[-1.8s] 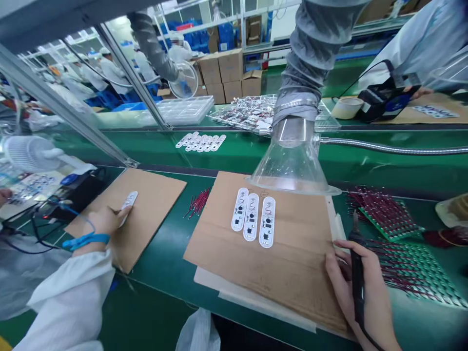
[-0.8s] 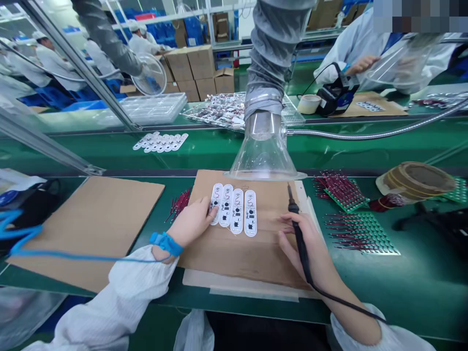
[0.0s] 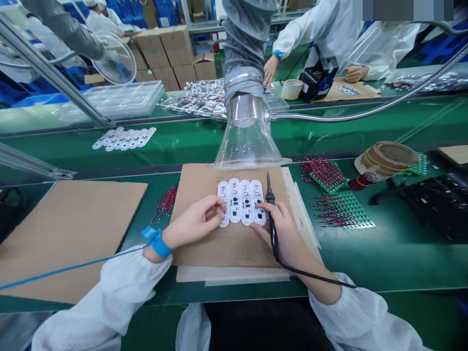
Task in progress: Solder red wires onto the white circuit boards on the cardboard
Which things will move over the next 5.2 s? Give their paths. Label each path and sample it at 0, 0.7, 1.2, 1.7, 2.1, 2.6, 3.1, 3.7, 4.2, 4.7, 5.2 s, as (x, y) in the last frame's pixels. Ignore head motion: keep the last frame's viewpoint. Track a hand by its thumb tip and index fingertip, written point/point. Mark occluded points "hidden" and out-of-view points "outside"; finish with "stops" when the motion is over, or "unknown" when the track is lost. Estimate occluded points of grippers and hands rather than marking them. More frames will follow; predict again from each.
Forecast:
black soldering iron: (272, 216) (300, 213) (310, 203) (306, 211) (302, 212) (302, 212) (300, 211) (298, 213) (292, 211) stops
thin silver solder wire: hidden (214, 190) (225, 200) (214, 194) (215, 195) (216, 196) (213, 194) (214, 195) (209, 191) stops
left hand: (224, 210)/(224, 213) (218, 193)/(217, 199) (221, 203)/(224, 209) (210, 193)/(209, 199) (210, 194)/(210, 200) (211, 194)/(211, 200) (209, 193)/(208, 200) (211, 194)/(210, 200) (204, 189)/(202, 196) stops
right hand: (256, 221)/(258, 208) (283, 204)/(283, 208) (299, 201)/(302, 197) (299, 204)/(297, 207) (293, 206)/(292, 207) (293, 207)/(292, 207) (294, 206)/(291, 207) (288, 209)/(287, 207) (285, 206)/(285, 207) (279, 208)/(278, 206) (278, 210)/(277, 207)

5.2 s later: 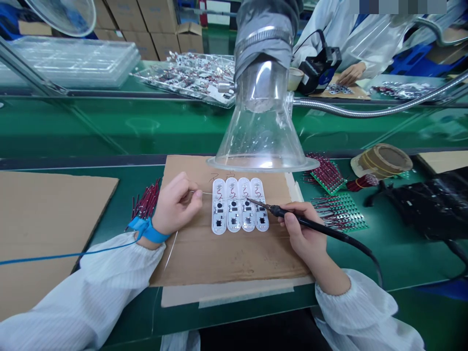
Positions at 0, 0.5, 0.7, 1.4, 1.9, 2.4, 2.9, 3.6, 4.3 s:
black soldering iron: (294, 216) (289, 219) (288, 221) (282, 216) (278, 216) (276, 216) (273, 216) (266, 217) (265, 216)
thin silver solder wire: (204, 193) (205, 194) (200, 189) (198, 188) (201, 190) (198, 188) (200, 189) (194, 187) (192, 187)
left hand: (198, 190)/(195, 199) (200, 190)/(198, 199) (194, 186)/(194, 194) (191, 185)/(189, 193) (195, 186)/(194, 193) (190, 183)/(188, 192) (192, 185)/(191, 193) (187, 183)/(183, 191) (184, 183)/(182, 190)
right hand: (282, 213)/(280, 209) (275, 216)/(275, 212) (275, 215)/(274, 214) (272, 207)/(271, 209) (268, 208)/(268, 210) (267, 209)/(266, 210) (261, 212)/(262, 211) (252, 212)/(253, 212) (252, 210)/(253, 209)

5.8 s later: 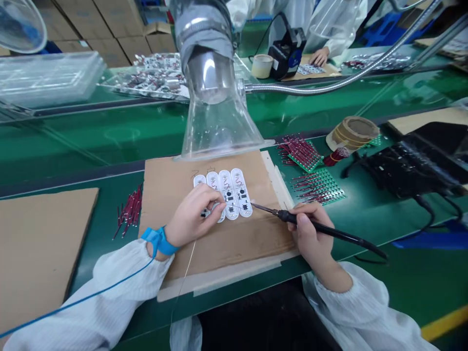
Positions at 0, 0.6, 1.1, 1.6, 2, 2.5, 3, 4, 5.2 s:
black soldering iron: (303, 221) (302, 227) (301, 226) (297, 227) (295, 227) (288, 229) stops
thin silver solder wire: (224, 201) (226, 203) (226, 203) (225, 204) (226, 204) (218, 202) (220, 204) (221, 205) (206, 204)
left hand: (221, 202)/(222, 207) (221, 201)/(223, 207) (221, 202)/(223, 207) (221, 203)/(222, 208) (221, 203)/(222, 208) (214, 200)/(214, 205) (217, 202)/(217, 207) (217, 203)/(218, 208) (205, 202)/(206, 206)
right hand: (298, 213)/(293, 217) (292, 219)/(290, 222) (293, 218)/(289, 222) (288, 220)/(285, 221) (286, 220)/(283, 222) (281, 220)/(276, 223) (279, 220)/(275, 222) (272, 222)/(270, 223) (277, 218)/(272, 220)

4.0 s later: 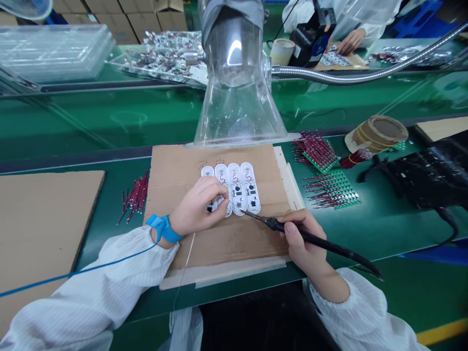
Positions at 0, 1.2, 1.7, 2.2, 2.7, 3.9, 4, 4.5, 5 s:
black soldering iron: (292, 230) (296, 229) (282, 229) (280, 229) (276, 229) (268, 226) (267, 228) stops
thin silver solder wire: (229, 200) (214, 198) (210, 207) (210, 207) (210, 207) (196, 207) stops
left hand: (225, 197)/(226, 203) (213, 195)/(214, 200) (205, 206)/(207, 209) (204, 207)/(207, 210) (204, 207)/(207, 212) (188, 206)/(185, 211) (190, 208)/(187, 213) (194, 210)/(193, 214) (194, 211)/(193, 215)
right hand: (281, 223)/(278, 223) (288, 219)/(282, 220) (273, 220)/(268, 221) (270, 220)/(267, 222) (266, 222)/(264, 222) (263, 219)/(259, 219) (259, 220)/(255, 221) (255, 222)/(252, 223) (252, 224)/(250, 222)

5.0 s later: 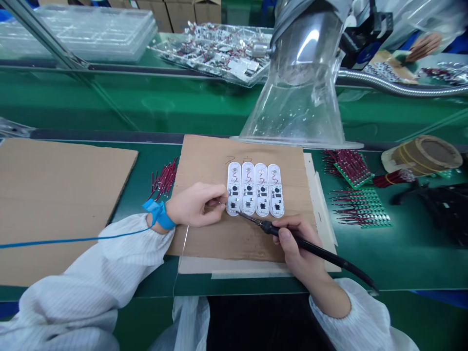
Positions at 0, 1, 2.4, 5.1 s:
white oval circuit board: (234, 188) (234, 188) (243, 152) (201, 80)
white oval circuit board: (248, 188) (248, 188) (260, 152) (213, 77)
white oval circuit board: (262, 189) (262, 189) (276, 154) (228, 75)
white oval circuit board: (276, 190) (276, 190) (294, 156) (239, 73)
black soldering iron: (288, 235) (282, 235) (397, 174) outside
thin silver solder wire: (225, 204) (224, 204) (181, 137) (235, 215)
brown cardboard sheet: (243, 201) (243, 201) (255, 162) (270, 216)
banded bundle of red wires: (393, 178) (393, 178) hidden (274, 193)
left hand: (220, 205)/(219, 209) (216, 206)/(215, 209) (187, 147)/(192, 156) (268, 193)/(261, 189)
right hand: (277, 228)/(274, 227) (271, 233)/(269, 227) (349, 164)/(349, 153) (263, 203)/(261, 191)

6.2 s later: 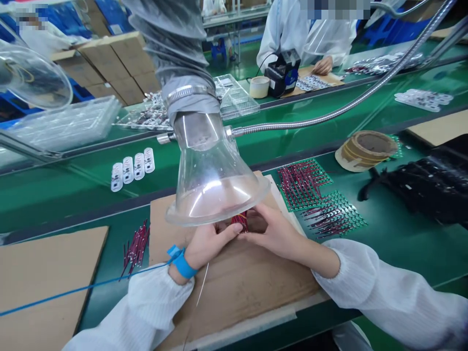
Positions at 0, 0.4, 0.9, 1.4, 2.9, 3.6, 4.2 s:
banded bundle of red wires: (238, 220) (240, 221) (243, 220) (244, 220) (244, 221) (243, 223) (247, 216)
left hand: (242, 223)/(239, 208) (240, 220)/(243, 212) (248, 235)/(236, 200) (250, 236)/(238, 202) (254, 242)/(245, 209) (255, 241)/(242, 202) (252, 240)/(238, 199)
right hand: (235, 236)/(233, 206) (235, 251)/(232, 198) (248, 216)/(237, 200) (240, 222)/(236, 213) (241, 223)/(243, 224) (240, 221)/(244, 215) (238, 228)/(237, 221)

